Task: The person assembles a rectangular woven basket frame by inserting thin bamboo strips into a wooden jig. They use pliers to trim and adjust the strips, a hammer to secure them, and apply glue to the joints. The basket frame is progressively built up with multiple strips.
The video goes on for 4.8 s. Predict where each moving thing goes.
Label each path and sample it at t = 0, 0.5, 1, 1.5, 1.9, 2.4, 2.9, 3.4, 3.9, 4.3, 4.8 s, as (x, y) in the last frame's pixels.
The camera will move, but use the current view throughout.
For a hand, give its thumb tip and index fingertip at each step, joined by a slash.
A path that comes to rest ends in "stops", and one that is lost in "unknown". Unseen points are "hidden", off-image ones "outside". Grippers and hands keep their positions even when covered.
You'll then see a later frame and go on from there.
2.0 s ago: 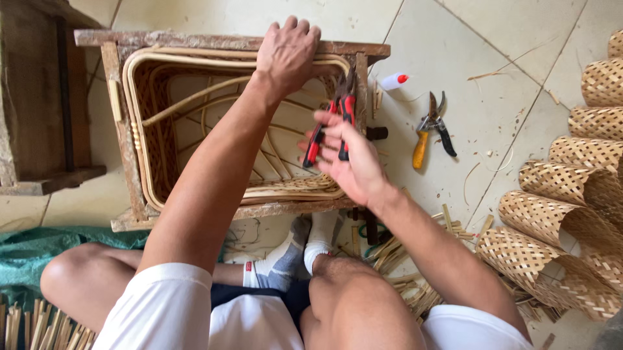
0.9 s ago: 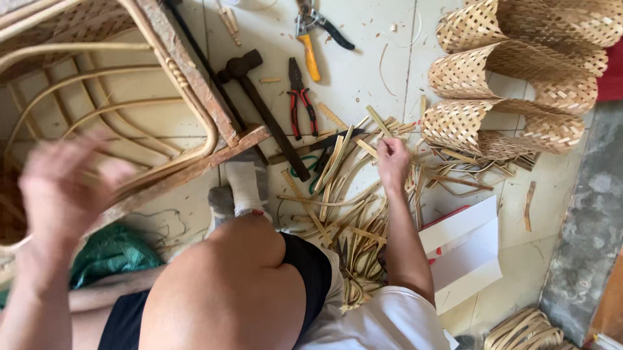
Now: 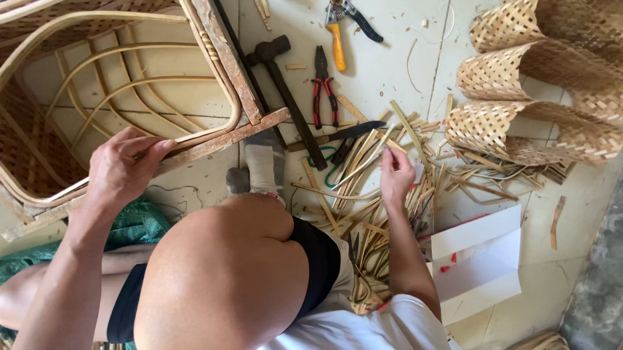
long bamboo strip: (336, 195) (333, 181) (259, 162) (146, 135) (1, 99) (22, 102) (24, 105) (45, 101) (53, 73) stops
left hand: (171, 145)/(164, 142) (164, 135)/(152, 132) (145, 154)/(141, 152) outside outside outside outside outside (66, 185)/(1, 156) (140, 187)/(116, 159) (126, 170)/(128, 163)
right hand: (386, 153)/(387, 150) (336, 180)/(340, 173) (349, 127)/(350, 116) outside outside outside outside outside (136, 85)/(126, 5) (204, 98)/(213, 86) (152, 155)/(150, 149)

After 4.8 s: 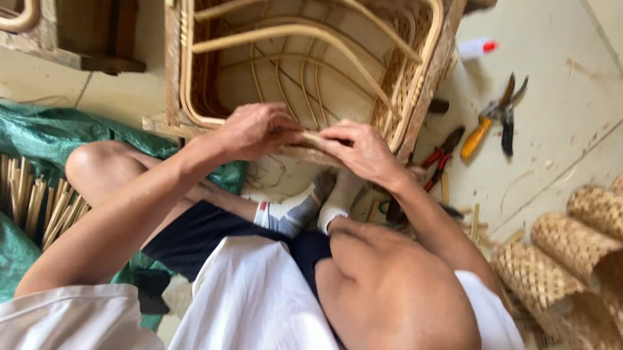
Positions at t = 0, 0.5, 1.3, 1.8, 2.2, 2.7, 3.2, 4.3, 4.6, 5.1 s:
red-handled pliers: (441, 156) (441, 156) (441, 156) (441, 156) (441, 156) (441, 156) (441, 156) (486, 107) (247, 96) (218, 89)
left hand: (298, 142)/(297, 134) (300, 131)/(298, 126) (300, 131)/(298, 126) (292, 151)/(300, 115) (280, 154)/(283, 127) (293, 157)/(281, 124) (222, 147)/(230, 161) (220, 122)/(225, 140) (210, 120)/(216, 139) (213, 116)/(219, 139)
right hand: (325, 146)/(323, 137) (325, 137)/(321, 133) (323, 120)/(314, 131) (320, 134)/(323, 139) (321, 160)/(318, 128) (320, 158)/(315, 126) (496, 108)/(503, 94) (463, 145)/(466, 134) (275, 115)/(257, 86) (244, 91)/(234, 79)

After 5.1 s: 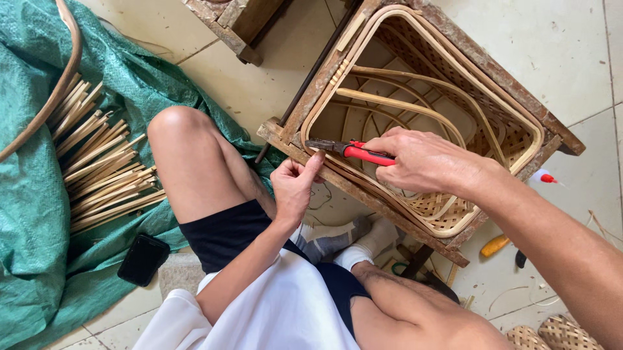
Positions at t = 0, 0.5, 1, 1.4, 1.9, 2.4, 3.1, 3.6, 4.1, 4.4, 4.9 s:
red-handled pliers: (352, 151) (347, 151) (541, 278) (544, 270) (431, 37) (615, 203) (489, 270) (450, 259) (450, 250) stops
thin bamboo strip: hidden hidden hidden hidden hidden hidden hidden hidden (408, 323) (408, 315) outside
left hand: (318, 156)/(308, 175) (317, 156)/(307, 175) (353, 137)/(327, 103) (331, 88)/(325, 64) (322, 90)/(314, 72) (335, 91)/(341, 40) (452, 186)/(483, 124) (488, 230)/(526, 157) (372, 230)/(400, 198) (382, 240)/(404, 215) (383, 243)/(413, 216)
right hand: (382, 172)/(367, 148) (382, 169)/(367, 150) (523, 296)/(503, 292) (522, 282)/(516, 287) (420, 85)/(463, 27) (583, 227)/outside (477, 286)/(511, 295) (442, 272)/(466, 284) (460, 344)/(460, 342) (429, 315)/(428, 316) outside

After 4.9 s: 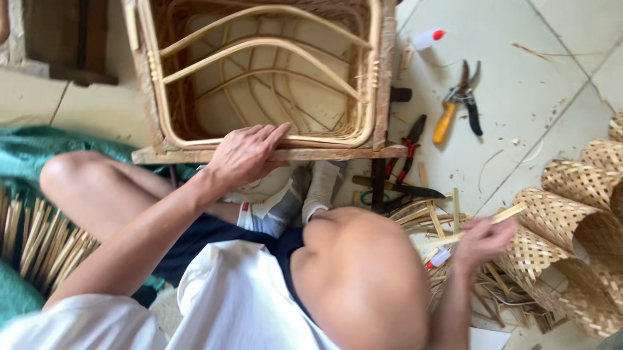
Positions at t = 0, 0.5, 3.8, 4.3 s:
thin bamboo strip: (474, 229) (352, 76) (342, 34) (342, 34)
thin bamboo strip: hidden hidden (460, 197) (339, 66)
left hand: (282, 166)/(285, 124) (271, 156)/(273, 131) (269, 135)/(264, 86) (262, 149)/(261, 126)
right hand: (494, 217)/(500, 209) outside (495, 157)/(493, 157) outside

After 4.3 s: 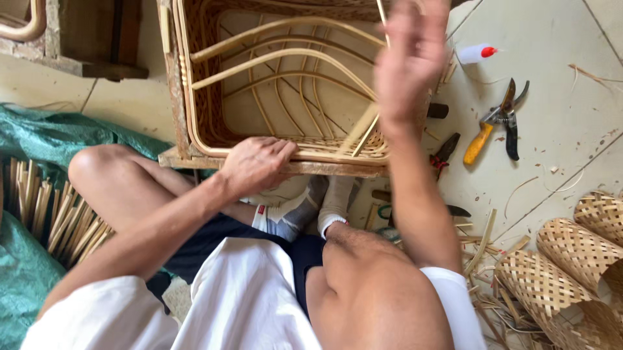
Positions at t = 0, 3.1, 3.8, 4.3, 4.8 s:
thin bamboo strip: (378, 105) (347, 66) stops
thin bamboo strip: hidden hidden (423, 235) (413, 243) (431, 132)
left hand: (286, 177)/(288, 154) (304, 100)/(309, 56) (286, 171)/(281, 148) (296, 177)/(291, 145) (289, 177)/(283, 155)
right hand: (403, 16)/outside (408, 85)/(423, 58) (439, 225)/(433, 232) (432, 233)/(435, 235) (457, 80)/(466, 64)

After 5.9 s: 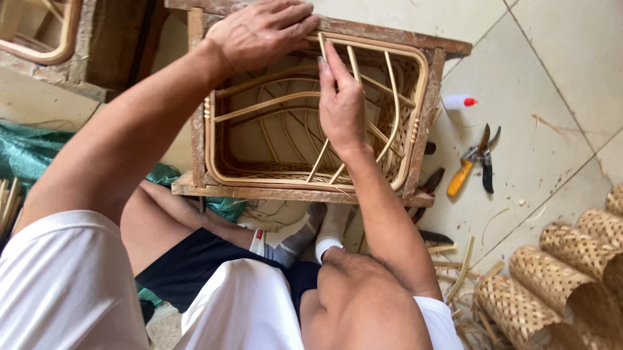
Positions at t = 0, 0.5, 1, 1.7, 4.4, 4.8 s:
thin bamboo strip: hidden hidden hidden (474, 257) (296, 112) (288, 119)
left hand: (303, 42)/(318, 13) (290, 43)/(325, 28) (275, 171)/(285, 135) (262, 204)/(265, 178) (250, 78)/(249, 70) (250, 210)/(257, 187)
right hand: (323, 71)/(326, 49) (321, 63)/(321, 40) (487, 210)/(493, 200) (517, 245)/(541, 242) (290, 78)/(283, 52) (289, 89)/(276, 62)

